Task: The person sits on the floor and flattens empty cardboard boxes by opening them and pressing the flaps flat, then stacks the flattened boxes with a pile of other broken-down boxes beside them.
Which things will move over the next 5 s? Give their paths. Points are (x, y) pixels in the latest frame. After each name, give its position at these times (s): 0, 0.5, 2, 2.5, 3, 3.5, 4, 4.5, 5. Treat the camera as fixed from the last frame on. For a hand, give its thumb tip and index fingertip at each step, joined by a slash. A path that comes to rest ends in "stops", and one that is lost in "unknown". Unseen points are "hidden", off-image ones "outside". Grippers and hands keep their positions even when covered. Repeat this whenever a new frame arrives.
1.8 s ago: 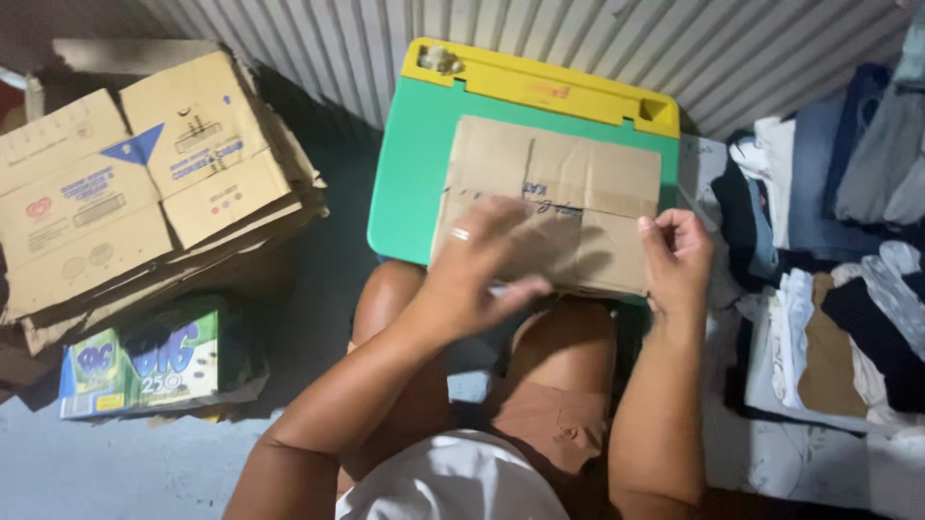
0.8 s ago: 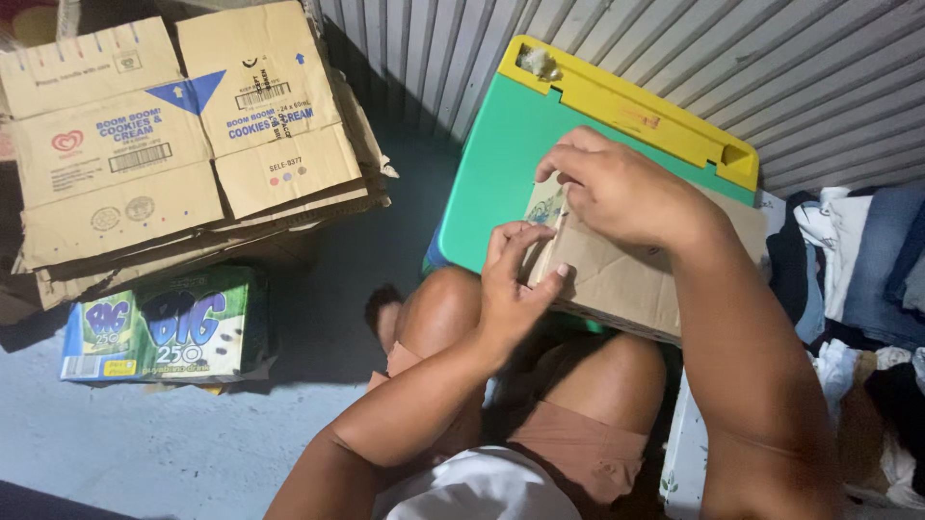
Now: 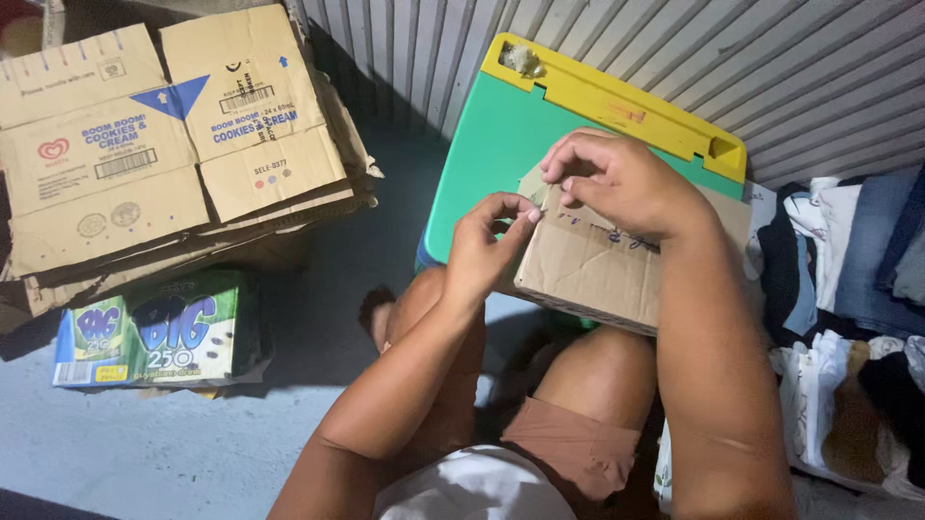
wide crumpled piece of printed tape: (532, 195) (523, 202) (389, 180) (563, 121) (528, 114) (500, 109) (524, 97) (546, 86) (546, 86)
left hand: (538, 213)/(534, 212) (502, 209)/(503, 216) (361, 181)/(334, 175) (514, 126)/(537, 127) (521, 63)/(527, 67) (500, 59)/outside (540, 54)/(550, 32) (489, 207)/(469, 165) (527, 271)/(506, 229)
right hand: (569, 188)/(557, 184) (571, 182)/(561, 173) (553, 175)/(549, 165) (571, 128)/(606, 90) (568, 148)/(553, 93) (633, 77)/(658, 49) (629, 80)/(645, 51) (543, 221)/(521, 209) (536, 226)/(527, 218)

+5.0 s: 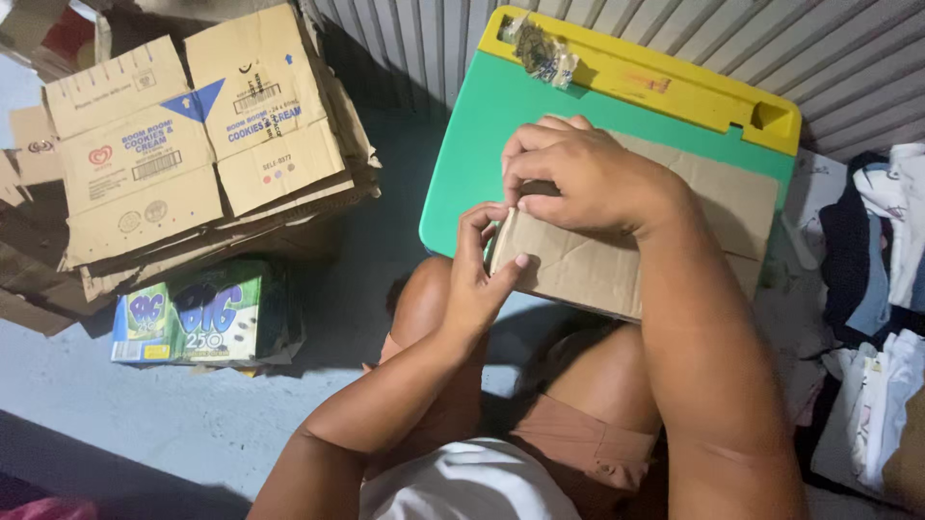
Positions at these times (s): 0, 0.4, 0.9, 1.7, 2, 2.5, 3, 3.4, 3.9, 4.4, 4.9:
long narrow strip of packing tape: (595, 222) (595, 222) (595, 222) (595, 222) (595, 222) (595, 222) (595, 222) (595, 222) (595, 222) (522, 214) (521, 214)
left hand: (525, 257)/(503, 214) (529, 259)/(511, 218) (529, 264)/(515, 226) (530, 263)/(518, 225) (530, 264)/(518, 225) (528, 264)/(516, 222) (530, 263)/(517, 222) (529, 263)/(518, 222) (522, 261)/(511, 218) stops
right hand: (529, 210)/(520, 202) (534, 215)/(522, 204) (532, 221)/(517, 212) (534, 216)/(522, 211) (533, 218)/(520, 210) (538, 194)/(531, 187) (528, 214)/(518, 210) (532, 214)/(517, 215) (570, 177)/(563, 161) (524, 231)/(525, 209) (515, 218)/(530, 190)

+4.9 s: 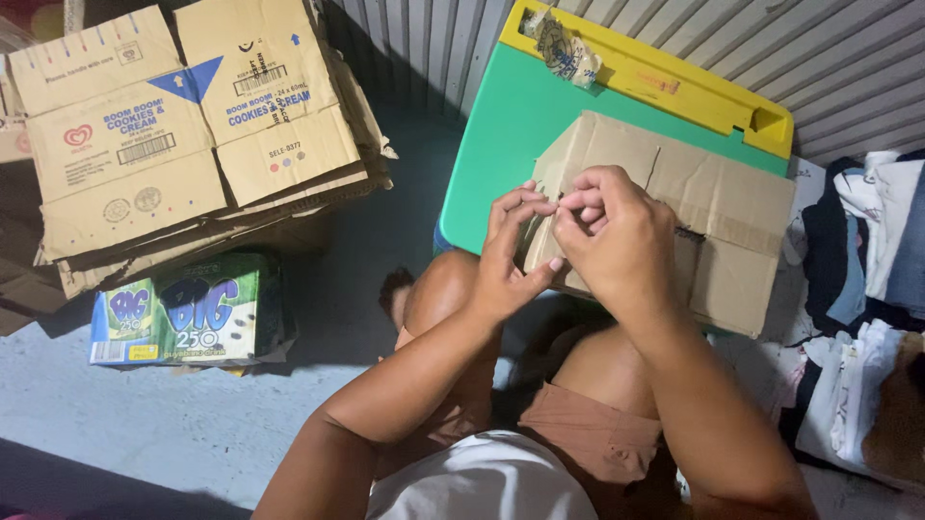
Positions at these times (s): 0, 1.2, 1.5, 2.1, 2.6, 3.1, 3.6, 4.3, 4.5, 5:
small brown Katialis cardboard box: (659, 224) (661, 223) (662, 225) (669, 230) (664, 230) (704, 249) (690, 238) (703, 247) stops
long narrow strip of packing tape: (559, 207) (591, 201) (582, 209) (589, 209) (697, 225) (818, 290) (771, 289) (739, 332) (748, 369) hidden
left hand: (560, 261)/(548, 209) (565, 259)/(558, 210) (562, 258)/(551, 208) (552, 260)/(547, 211) (541, 259)/(553, 232) (577, 266)/(588, 238) (721, 325)/(751, 232) (696, 356)/(742, 233) (689, 353)/(747, 233) (694, 345)/(747, 236)
right hand: (560, 210)/(578, 183) (622, 190)/(618, 185) (563, 212)/(587, 199) (609, 218)/(629, 211) (751, 230)/(759, 229) outside outside/(906, 339) (666, 392)/(676, 396) (723, 411)/(724, 407) outside

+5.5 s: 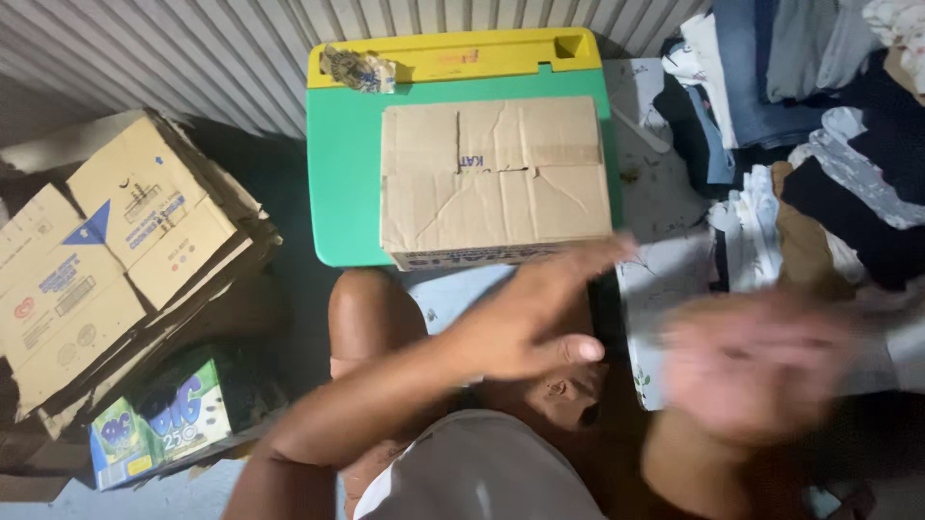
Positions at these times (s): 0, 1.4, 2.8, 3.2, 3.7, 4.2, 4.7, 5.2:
small brown Katialis cardboard box: (494, 179) (494, 179) (494, 179) (494, 179) (483, 187) (440, 177) stops
left hand: (599, 357)/(609, 257) (501, 282)/(517, 295) unknown
right hand: (735, 323)/(746, 317) (487, 341)/(493, 331) (528, 223)/(546, 197) (655, 194)/(657, 188) (529, 315)/(586, 261) (470, 378)/(477, 362) (558, 123)/(565, 94) (595, 146)/(612, 122)

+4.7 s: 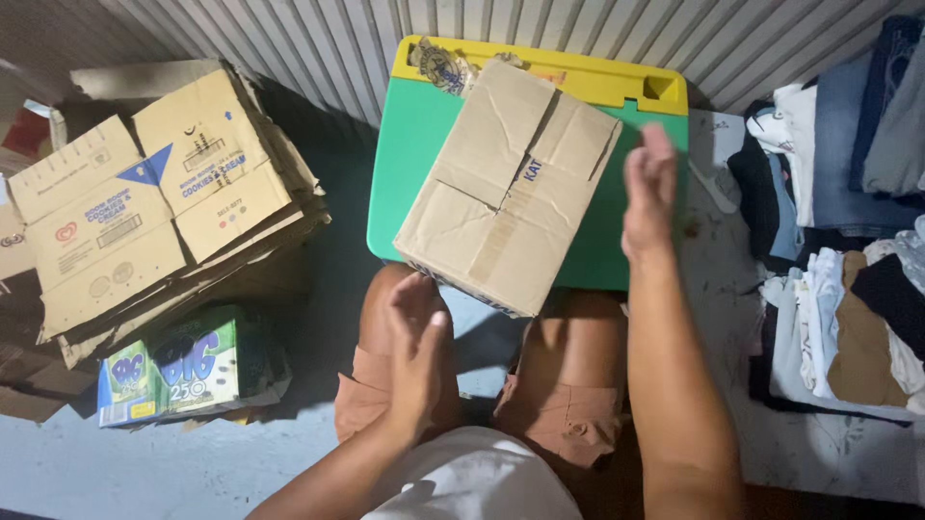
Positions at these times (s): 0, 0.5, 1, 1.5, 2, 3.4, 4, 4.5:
small brown Katialis cardboard box: (507, 188) (507, 188) (503, 207) (490, 223) (479, 220) (478, 228) (488, 228) (503, 214)
left hand: (439, 316)/(413, 275) (446, 230)/(406, 182) (384, 189)/(378, 145) (486, 155)/(501, 124) (517, 155)/(512, 134) (512, 79)/(488, 97) (508, 65)/(481, 96) (492, 51)/(482, 95)
right hand: (638, 158)/(647, 131) (670, 189)/(689, 168) (593, 326)/(592, 276) (561, 307)/(586, 288) (541, 266)/(574, 241) (477, 197)/(493, 154) (487, 150)/(503, 149) (508, 128)/(517, 125)

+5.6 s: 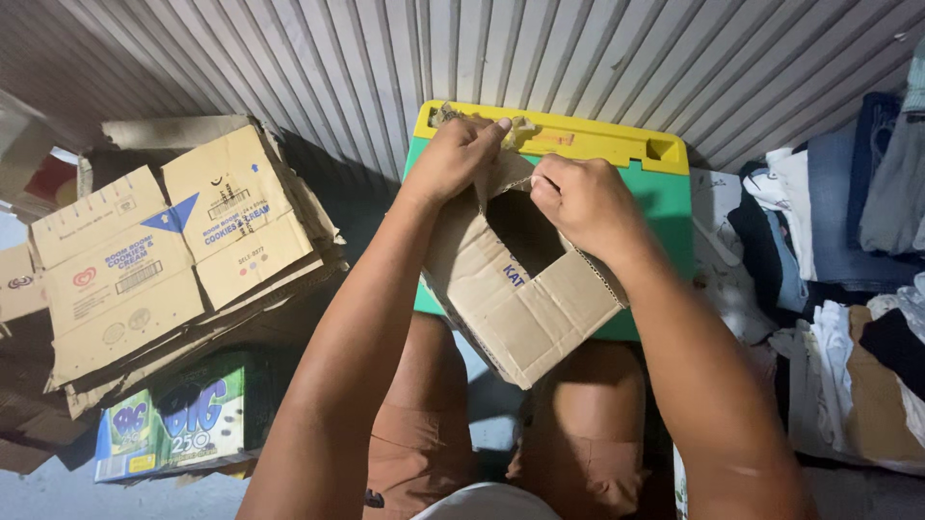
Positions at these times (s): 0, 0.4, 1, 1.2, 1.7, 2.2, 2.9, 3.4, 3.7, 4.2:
small brown Katialis cardboard box: (517, 269) (519, 267) (520, 269) (526, 269) (529, 267) (522, 270) (511, 281) (505, 282) (502, 278) (493, 272)
left hand: (505, 122)/(486, 158) (506, 121)/(486, 158) (506, 131)/(487, 163) (504, 127)/(494, 149) (523, 188)/(514, 170) (521, 190)/(529, 154) (519, 183)/(523, 171) (516, 183)/(516, 176) (509, 154)/(506, 149) (412, 256)/(379, 226)
right hand: (535, 182)/(539, 180) (534, 182)/(538, 177) (540, 183)/(543, 179) (573, 163)/(572, 161) (589, 151)/(590, 158) (591, 225)/(596, 210) (616, 236)/(576, 235) (576, 261)/(581, 250) stops

